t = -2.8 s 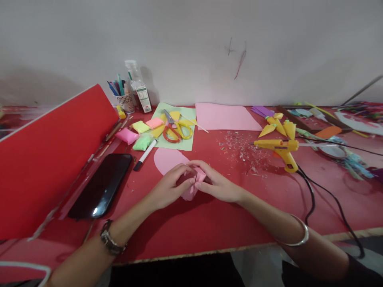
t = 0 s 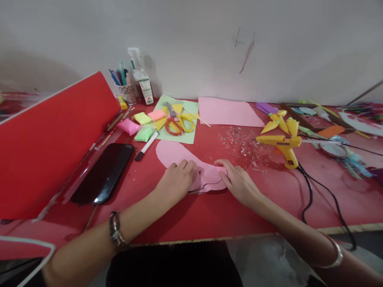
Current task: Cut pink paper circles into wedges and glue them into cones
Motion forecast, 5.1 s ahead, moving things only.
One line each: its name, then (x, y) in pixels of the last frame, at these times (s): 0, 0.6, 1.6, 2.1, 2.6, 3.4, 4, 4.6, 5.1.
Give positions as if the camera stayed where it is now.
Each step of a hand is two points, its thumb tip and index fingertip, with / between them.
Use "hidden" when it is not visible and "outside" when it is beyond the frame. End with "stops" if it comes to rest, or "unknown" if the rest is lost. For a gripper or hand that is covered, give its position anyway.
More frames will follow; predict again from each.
pink paper cutout with black outline: (206, 178) (197, 186) (199, 174) (212, 148) (213, 144) stops
pink paper wedge: hidden (227, 185) (214, 147) hidden hidden hidden hidden hidden hidden
rounded pink paper cutout: (174, 153) (174, 153) (174, 153) (182, 161) (187, 186) (201, 152) (194, 159) stops
left hand: (187, 175)/(194, 171) (185, 174)/(192, 170) (197, 165)/(197, 147) (181, 182)/(183, 162) (173, 171)/(177, 169) (196, 164)/(195, 158) (197, 171)/(185, 186) (199, 171)/(186, 185) (199, 173)/(187, 182)
right hand: (220, 171)/(213, 166) (237, 178)/(231, 172) (203, 174)/(199, 166) (220, 156)/(217, 139) (193, 206)/(170, 165) (200, 150)/(199, 146) (191, 164)/(190, 157) (193, 165)/(193, 163) (194, 165)/(192, 162)

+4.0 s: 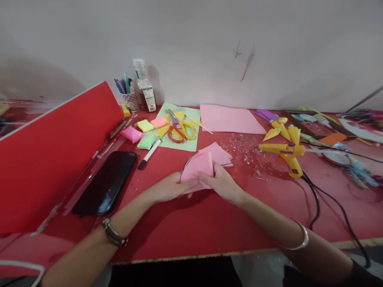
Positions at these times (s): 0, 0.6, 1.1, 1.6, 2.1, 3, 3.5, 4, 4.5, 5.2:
rounded pink paper cutout: (198, 169) (199, 171) (199, 171) (199, 173) (202, 179) (198, 209) (207, 200) (196, 182) (200, 199) (205, 180)
left hand: (201, 181)/(189, 196) (203, 182)/(189, 196) (204, 184)/(191, 192) (200, 183)/(185, 198) (199, 185)/(183, 201) (195, 178)/(188, 187) (197, 179)/(184, 192) (183, 166)/(167, 174) (189, 180)/(186, 186) (167, 158)/(169, 159)
right hand: (195, 174)/(194, 166) (197, 175)/(196, 173) (197, 175)/(196, 172) (199, 170)/(199, 171) (208, 158)/(214, 172) (195, 186)/(204, 193) (204, 180)/(205, 185) (219, 162)/(220, 167) (196, 178)/(201, 187) (211, 161)/(220, 172)

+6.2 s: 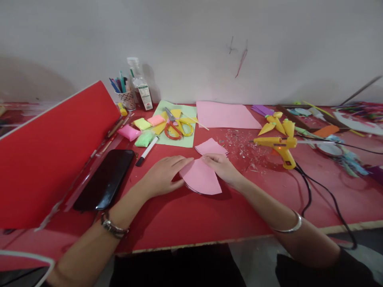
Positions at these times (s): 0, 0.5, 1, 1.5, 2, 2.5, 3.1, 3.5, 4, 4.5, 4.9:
rounded pink paper cutout: (202, 177) (195, 157) (193, 161) (193, 174) (197, 177) (197, 178) (188, 184) (188, 184) (180, 179) (188, 189) (192, 195)
pink paper wedge: hidden hidden hidden hidden hidden hidden (209, 182) (218, 184) (209, 147) stops
left hand: (185, 175)/(192, 161) (180, 163)/(183, 154) (180, 165)/(188, 148) (177, 167)/(182, 159) (182, 176)/(187, 166) (181, 176)/(187, 165) (179, 177)/(187, 166) (181, 178)/(188, 165) (174, 180)/(169, 154) (182, 175)/(179, 143) (188, 213)/(194, 176)
right hand: (199, 157)/(204, 166) (200, 169)/(189, 153) (200, 157)/(201, 153) (210, 161)/(204, 155) (210, 169)/(208, 162) (211, 173)/(207, 170) (222, 180)/(219, 180) (232, 178)/(231, 177) (223, 163)/(219, 156) (201, 187)/(191, 182) (205, 195)/(203, 198)

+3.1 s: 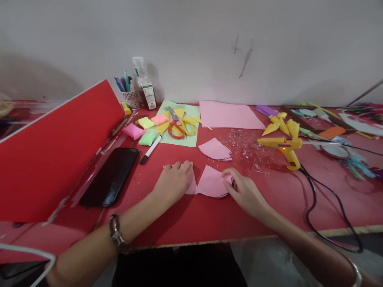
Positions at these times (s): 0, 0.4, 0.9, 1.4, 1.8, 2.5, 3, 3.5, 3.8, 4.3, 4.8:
rounded pink paper cutout: (191, 183) (191, 183) (183, 178) (191, 188) (195, 194) (197, 185) (197, 185) (197, 186) (196, 186) (196, 185) (198, 182)
pink paper wedge: (212, 182) (221, 184) (212, 146) stops
left hand: (182, 176)/(190, 165) (184, 177)/(191, 164) (177, 179)/(173, 153) (185, 174)/(183, 142) (192, 211)/(198, 175) (193, 196)/(190, 199) (190, 191)/(184, 199) (186, 192)/(180, 201) (186, 191)/(180, 201) (186, 191)/(180, 201) (192, 199)/(205, 196)
right hand: (226, 180)/(222, 179) (236, 177)/(234, 177) (226, 163)/(222, 155) (205, 186)/(194, 181) (208, 195)/(207, 197) (212, 194)/(212, 201) (212, 190)/(216, 197) (212, 190)/(216, 197) (214, 190)/(217, 196) (220, 195)/(208, 196) (218, 202)/(206, 200)

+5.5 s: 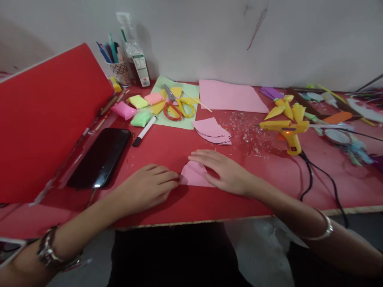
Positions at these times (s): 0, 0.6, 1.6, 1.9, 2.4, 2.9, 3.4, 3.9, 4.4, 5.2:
rounded pink paper cutout: (195, 175) (200, 182) (195, 184) (191, 182) (191, 182) (190, 183) (191, 181) stops
left hand: (169, 186)/(178, 185) (193, 191)/(196, 175) (186, 194)/(185, 195) (181, 191)/(174, 201) (182, 188)/(169, 201) (178, 188)/(174, 192) (178, 194)/(195, 183) (182, 197)/(181, 187) (178, 189)/(186, 191) (179, 191)/(189, 187)
right hand: (203, 174)/(188, 164) (206, 172)/(192, 165) (203, 186)/(198, 192) (198, 185)/(204, 189) (197, 180)/(207, 185) (196, 178)/(204, 185) (195, 177)/(203, 184) (195, 177)/(201, 184) stops

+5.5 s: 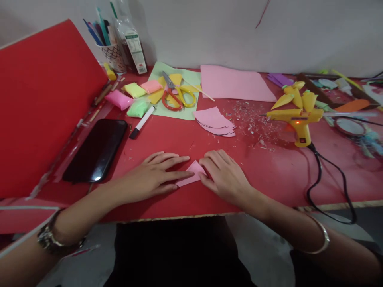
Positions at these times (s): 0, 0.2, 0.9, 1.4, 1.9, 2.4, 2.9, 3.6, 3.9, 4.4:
rounded pink paper cutout: (193, 173) (192, 171) (193, 174) (192, 176) (194, 171) (199, 162) (197, 154) stops
yellow hot glue gun: (299, 120) (299, 120) (299, 120) (299, 120) (299, 120) (299, 120) (298, 118) (265, 128) (230, 146) (230, 148)
left hand: (177, 184)/(193, 174) (176, 185)/(193, 172) (175, 186)/(191, 168) (174, 187)/(188, 168) (184, 180)/(187, 176) (189, 183)/(199, 171) (187, 183)/(194, 165) (184, 179)/(192, 160) stops
right hand: (201, 170)/(199, 170) (197, 186)/(183, 184) (222, 186)/(206, 180) (199, 182)/(189, 162) (207, 164)/(201, 170) (250, 155)/(240, 158) (298, 135)/(313, 130) (252, 145)/(269, 135) (230, 158)/(241, 151) (235, 159)/(238, 152)

